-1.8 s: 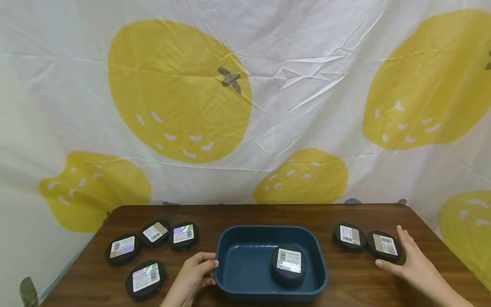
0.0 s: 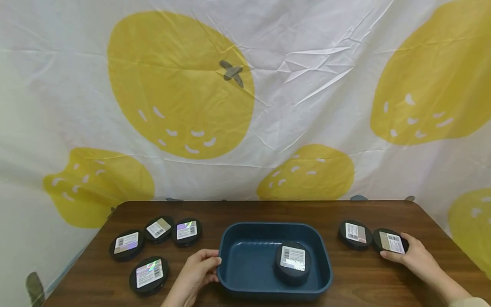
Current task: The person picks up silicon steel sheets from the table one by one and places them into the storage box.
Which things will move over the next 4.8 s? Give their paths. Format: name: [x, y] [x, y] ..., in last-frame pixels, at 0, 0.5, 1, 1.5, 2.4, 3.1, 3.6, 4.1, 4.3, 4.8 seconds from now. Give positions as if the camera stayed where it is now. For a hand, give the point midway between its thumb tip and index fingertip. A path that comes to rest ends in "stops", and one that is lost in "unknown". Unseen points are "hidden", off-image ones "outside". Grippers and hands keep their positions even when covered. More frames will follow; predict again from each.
black labeled disc: [390, 243] [393, 244] [394, 242] [391, 237] [369, 229] [340, 229] [319, 235] [304, 243] [300, 245] [296, 249]
right hand: [378, 235] [380, 236] [381, 232] [378, 228] [355, 222] [329, 222] [309, 227] [295, 235] [291, 238] [288, 243]

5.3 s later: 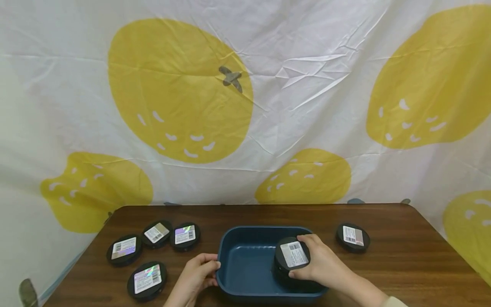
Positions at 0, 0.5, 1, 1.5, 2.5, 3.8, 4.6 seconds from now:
right hand: [285, 247] [284, 250] [284, 250] [285, 250] [292, 246] [314, 246] [335, 244]

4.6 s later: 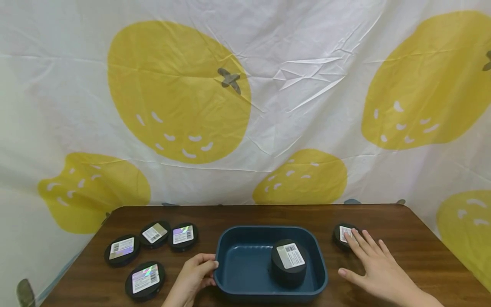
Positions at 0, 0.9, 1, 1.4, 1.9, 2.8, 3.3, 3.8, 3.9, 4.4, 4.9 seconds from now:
right hand: [331, 244] [343, 238] [343, 236] [342, 231] stops

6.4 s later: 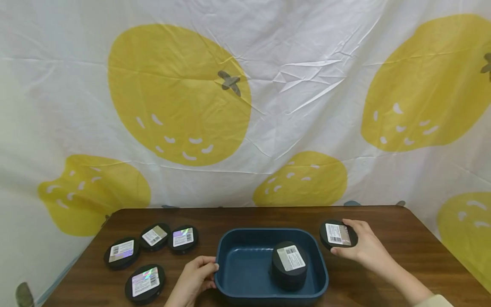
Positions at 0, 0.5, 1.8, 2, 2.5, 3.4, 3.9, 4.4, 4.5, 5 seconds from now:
black labeled disc: [338, 235] [325, 237] [292, 249] stops
right hand: [327, 229] [313, 230] [283, 242] [282, 243] [283, 244] [283, 244] [286, 243] [301, 239] [303, 239] [310, 249]

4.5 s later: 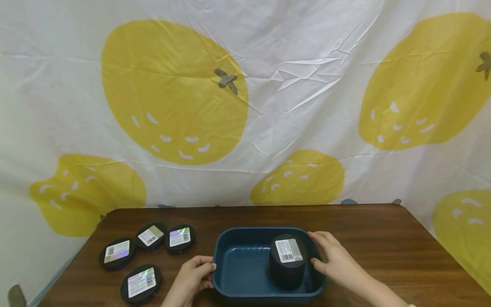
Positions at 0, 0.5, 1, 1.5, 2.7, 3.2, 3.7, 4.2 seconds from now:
left hand: [215, 255] [216, 256] [216, 256] [215, 255] [215, 252] [213, 243] [199, 245] [174, 249]
right hand: [301, 238] [307, 248] stops

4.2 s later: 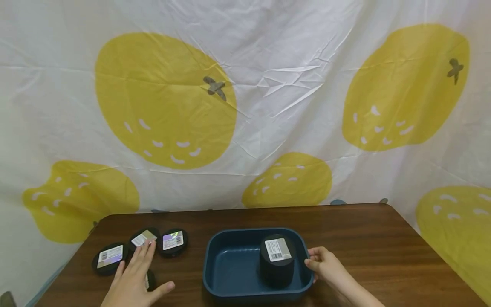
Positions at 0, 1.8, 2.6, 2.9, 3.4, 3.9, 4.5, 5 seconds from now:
black labeled disc: [148, 282] hidden [136, 280] [145, 272] [163, 261] [189, 251] [216, 247] [227, 250]

